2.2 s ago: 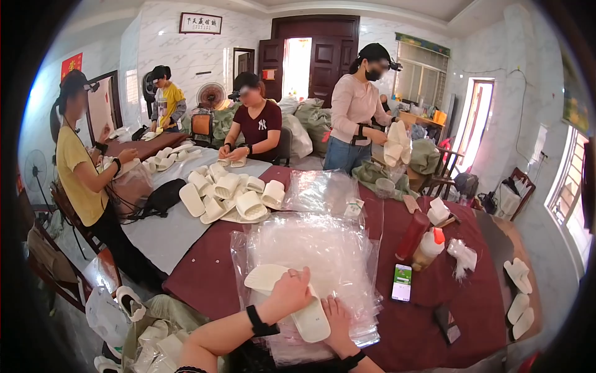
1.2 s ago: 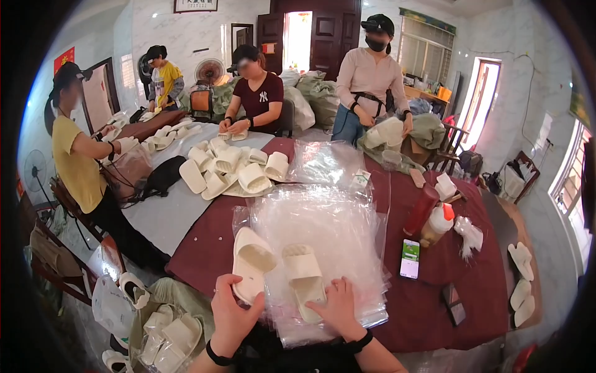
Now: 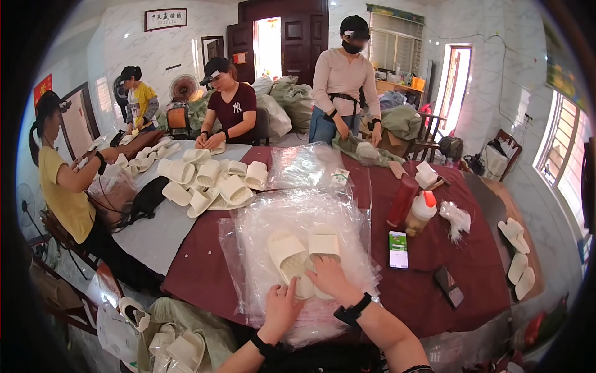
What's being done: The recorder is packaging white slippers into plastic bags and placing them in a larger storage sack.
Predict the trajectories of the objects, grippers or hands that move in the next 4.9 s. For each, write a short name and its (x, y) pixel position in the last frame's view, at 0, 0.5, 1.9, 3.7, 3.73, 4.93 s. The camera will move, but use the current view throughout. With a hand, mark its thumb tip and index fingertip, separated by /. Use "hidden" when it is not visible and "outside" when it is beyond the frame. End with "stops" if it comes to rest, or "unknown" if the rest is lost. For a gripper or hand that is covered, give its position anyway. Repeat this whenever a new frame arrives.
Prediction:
white slipper: (290, 261) (302, 256) (337, 330) (333, 337) (332, 336) (330, 313)
white slipper: (325, 259) (331, 246) (356, 299) (349, 304) (347, 304) (356, 291)
left hand: (302, 304)/(294, 278) (305, 320)/(289, 288) (299, 292)/(297, 281) (294, 270)/(301, 272) (295, 271)/(302, 272) (316, 301)/(323, 278)
right hand: (306, 270)/(315, 261) (315, 244)/(324, 250) (357, 322)/(350, 312) (355, 328)/(348, 318) (350, 328)/(344, 319) (334, 307)/(343, 303)

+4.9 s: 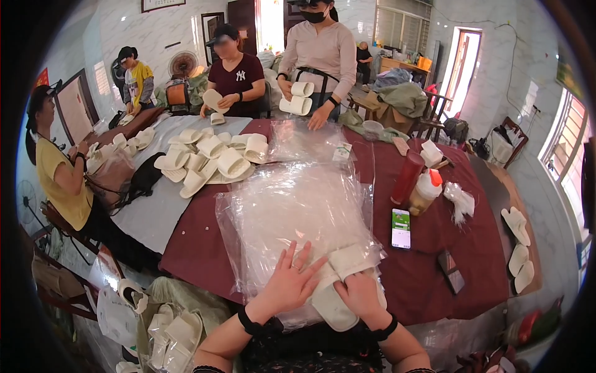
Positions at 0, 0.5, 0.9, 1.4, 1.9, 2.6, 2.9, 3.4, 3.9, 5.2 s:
white slipper: (328, 294) (299, 245) (291, 233) (284, 231) (285, 223) (277, 231) (277, 231) (274, 228) (275, 235) (280, 230)
white slipper: (356, 270) (333, 238) (326, 224) (319, 223) (318, 213) (310, 235) (310, 235) (305, 234) (307, 237) (312, 229)
left hand: (314, 280)/(322, 256) (325, 294)/(341, 268) (320, 306)/(342, 281) (270, 265)/(255, 246) (276, 272)/(281, 256) (259, 261)/(265, 258) (271, 279)/(266, 257) (254, 272)/(251, 256) (258, 286)/(250, 257) (273, 258)/(263, 262)
right hand: (333, 287)/(342, 283) (316, 252)/(320, 248) (306, 229)/(314, 235) (298, 226)/(308, 235) (296, 214)/(307, 223) (386, 263)/(381, 272) (344, 249)/(344, 255) (345, 253)/(342, 251) (344, 264)/(343, 264) (327, 253)/(343, 229)

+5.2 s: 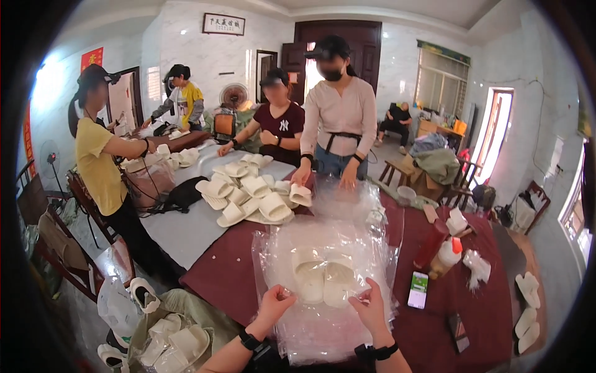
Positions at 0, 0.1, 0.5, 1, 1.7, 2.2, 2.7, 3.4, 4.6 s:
white slipper: (308, 274) (307, 272) (305, 268) (297, 276) (292, 270) (297, 268) (303, 272) (206, 298) (155, 348)
white slipper: (338, 278) (337, 276) (332, 275) (323, 287) (322, 285) (329, 287) (333, 292) (246, 321) (184, 353)
clear plastic bag: (321, 282) (322, 280) (320, 276) (312, 286) (310, 280) (311, 281) (317, 285) (225, 309) (172, 354)
left hand: (297, 298)/(286, 300) (289, 292)/(284, 293) (295, 288)/(310, 287) (301, 299)/(313, 301) (295, 302)/(307, 303) (297, 307)/(310, 305) (299, 310)/(312, 308) (205, 336)/(209, 324) (183, 367)/(153, 342)
right hand: (347, 301)/(365, 282) (351, 294)/(367, 277) (349, 298)/(355, 285) (319, 327)/(322, 305) (334, 317)/(337, 305) (320, 309)/(324, 291) (320, 313)/(325, 295) (319, 318)/(326, 297) (326, 313)/(332, 290)

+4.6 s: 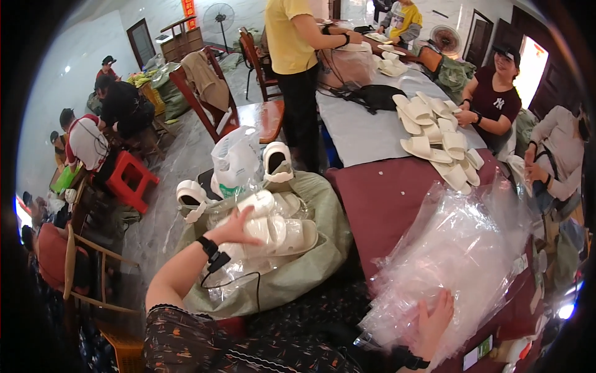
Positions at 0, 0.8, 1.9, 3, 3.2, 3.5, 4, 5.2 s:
white slipper: (275, 237) (259, 255) hidden hidden hidden hidden hidden hidden
clear plastic bag: (261, 228) (253, 241) hidden hidden hidden hidden hidden hidden
white slipper: hidden hidden (442, 154) (402, 164) (407, 138) (456, 112) (522, 247) (450, 261)
white slipper: hidden hidden hidden (420, 141) (421, 151) (429, 150) (515, 304) (472, 303)
left hand: (260, 247)/(251, 206) (210, 278)/(196, 250) (387, 214)/(391, 195) (389, 169)/(394, 165) (388, 139)/(392, 137) (426, 105)/(442, 104) (502, 230)/(526, 227) (386, 263)/(399, 238)
right hand: (422, 305)/(445, 291) (427, 304)/(448, 290) (418, 301)/(443, 291) (419, 303)/(441, 293) (415, 301)/(438, 292) (418, 298)/(440, 288) (417, 293)/(440, 284) (415, 337)/(432, 324)

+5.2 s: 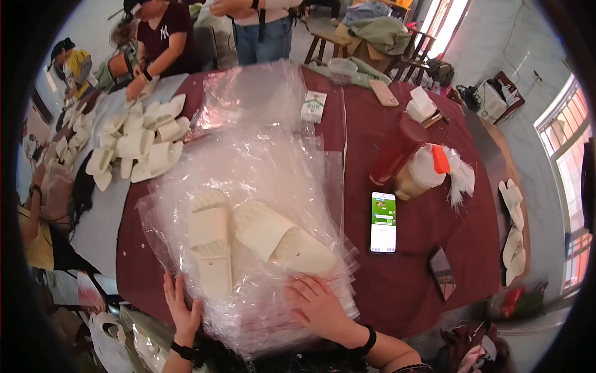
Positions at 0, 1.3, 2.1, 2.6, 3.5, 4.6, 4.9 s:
green woven sack: hidden (181, 372) (175, 371) outside outside outside outside
left hand: (199, 301)/(179, 276) outside outside/(185, 371) (240, 369)/(211, 351) outside outside outside
right hand: (292, 311)/(287, 288) (203, 346)/(196, 320) (188, 330)/(178, 323) (198, 348)/(188, 339) outside outside outside

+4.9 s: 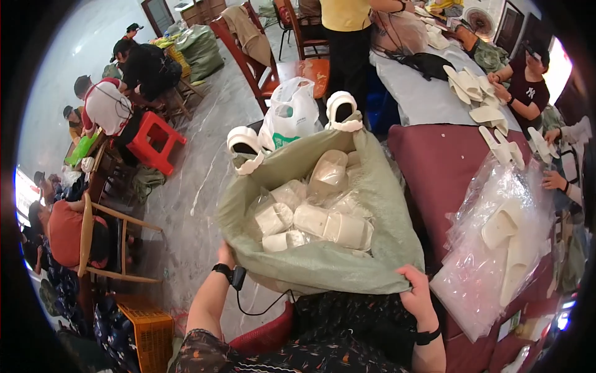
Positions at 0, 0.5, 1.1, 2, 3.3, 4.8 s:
white slipper: (499, 227) (499, 227) (499, 227) (499, 227) (505, 220) (509, 218)
white slipper: (515, 269) (515, 269) (515, 269) (515, 269) (515, 269) (514, 257)
green woven sack: (319, 213) (320, 214) (297, 216) (322, 213) (356, 166) (356, 166)
left hand: (226, 236)/(234, 238) (202, 195)/(219, 194) (184, 203)/(194, 202) (355, 299)/(350, 276) (469, 256)/(490, 232) (478, 253)/(497, 228)
right hand: (400, 284)/(397, 274) (399, 281)/(394, 270) (363, 302)/(353, 273) (428, 315)/(432, 300) (502, 307)/(505, 302) (501, 261)/(510, 262)

